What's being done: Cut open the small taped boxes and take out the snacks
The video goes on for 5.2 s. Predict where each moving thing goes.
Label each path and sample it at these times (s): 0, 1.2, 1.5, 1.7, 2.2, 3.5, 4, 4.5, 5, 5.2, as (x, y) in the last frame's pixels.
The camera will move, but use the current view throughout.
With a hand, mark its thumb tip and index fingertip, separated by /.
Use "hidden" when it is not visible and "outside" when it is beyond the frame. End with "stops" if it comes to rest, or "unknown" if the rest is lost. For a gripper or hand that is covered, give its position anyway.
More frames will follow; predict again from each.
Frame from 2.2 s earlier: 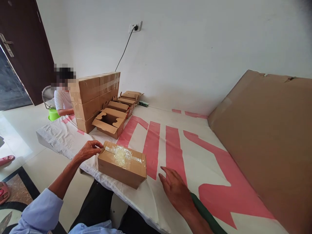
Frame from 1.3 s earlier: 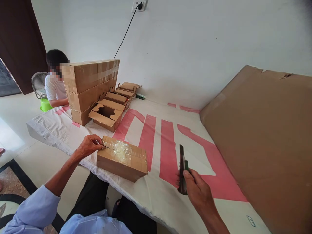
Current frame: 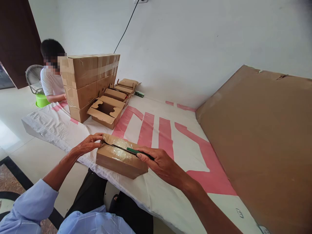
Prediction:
small taped cardboard box: (121, 157) (123, 157) (124, 157) (125, 157) (125, 154) (129, 157) (129, 157) (129, 160) (127, 156) (129, 156)
green-handled knife: (135, 152) (131, 145) (138, 149) (135, 149) (151, 154) (175, 159) (152, 153) (155, 146) (195, 181) (193, 182)
left hand: (102, 147)/(111, 144) (106, 145)/(110, 145) (103, 145)/(109, 145) (106, 146)/(110, 145) (106, 145)/(110, 142) (110, 147)/(114, 145) (112, 149)/(117, 143) (113, 159)/(118, 139) (112, 154)/(118, 133) (112, 158)/(117, 129)
right hand: (138, 153)/(130, 152) (129, 145)/(134, 152) (137, 149)/(140, 155) (140, 150)/(142, 155) (158, 154)/(159, 161) (176, 161)/(168, 163) (155, 154)/(145, 152) (158, 147)/(152, 151) (193, 183)/(193, 186) (189, 179)/(190, 178)

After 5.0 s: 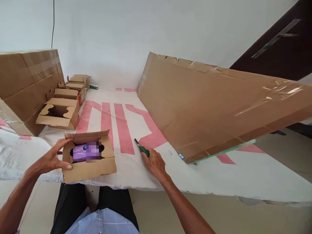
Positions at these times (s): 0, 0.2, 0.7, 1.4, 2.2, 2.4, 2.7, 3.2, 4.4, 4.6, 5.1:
small taped cardboard box: (89, 158) (89, 158) (78, 162) (77, 165) (73, 171) (73, 170) (73, 171) (85, 184) stops
green-handled knife: (144, 151) (144, 152) (149, 164) stops
purple packet: (86, 153) (86, 153) (86, 153) (86, 153) (76, 160) (77, 160) (74, 160) (81, 143) (76, 128) stops
left hand: (72, 164)/(75, 139) (73, 168)/(73, 136) (68, 173)/(64, 141) (68, 176)/(63, 145) (68, 183)/(61, 145) (69, 185)/(61, 146) (69, 181)/(61, 145) (76, 156)/(76, 135) (72, 134)/(73, 123) stops
right hand: (144, 153)/(145, 155) (141, 151)/(142, 150) (91, 152)/(92, 134) (106, 140)/(100, 138) (89, 161)/(84, 154) (91, 160)/(85, 155) (88, 156)/(81, 149) (95, 127)/(94, 125) (89, 129)/(86, 122) stops

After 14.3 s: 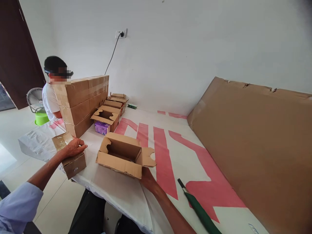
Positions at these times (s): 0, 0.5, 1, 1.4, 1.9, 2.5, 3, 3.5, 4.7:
small taped cardboard box: (122, 156) (108, 141) (99, 131) stops
small taped cardboard box: (69, 155) (69, 155) (69, 155) (69, 155) (107, 170) (121, 177) (121, 176) (122, 177) (123, 178)
left hand: (87, 146)/(80, 151) (81, 144)/(78, 149) (85, 142)/(83, 146) (65, 136)/(63, 132) (87, 159)/(88, 154) (95, 169)/(100, 161) (95, 168)/(99, 162) (96, 167)/(101, 164) (96, 174)/(101, 153)

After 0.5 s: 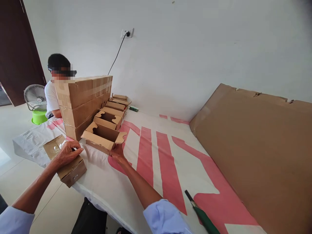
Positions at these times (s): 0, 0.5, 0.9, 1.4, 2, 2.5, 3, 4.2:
small taped cardboard box: (113, 147) (102, 135) stops
small taped cardboard box: (65, 161) (65, 161) (65, 161) (111, 181) (128, 190) (129, 189) (130, 190) (131, 193)
left hand: (82, 149)/(78, 154) (87, 146)/(84, 151) (64, 139)/(61, 134) (89, 167)/(89, 161) (98, 179)/(103, 169) (98, 178)/(102, 171) (100, 178)/(104, 173) (100, 186)/(104, 160)

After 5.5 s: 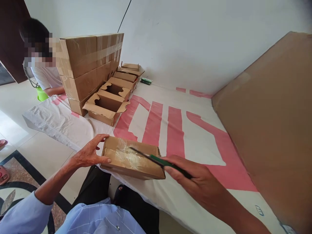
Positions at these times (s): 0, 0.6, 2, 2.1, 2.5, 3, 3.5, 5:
green-handled knife: (161, 162) (137, 155) (215, 162) (216, 168) (219, 184) (266, 201) stops
left hand: (111, 161)/(111, 137) (112, 165)/(113, 139) (116, 167)/(121, 138) (117, 167)/(121, 138) (116, 165)/(121, 137) (113, 161)/(120, 134) (117, 163)/(119, 133) (119, 165)/(117, 160)
right hand: (168, 165)/(159, 161) (139, 154)/(130, 155) (200, 162)/(190, 162) unknown

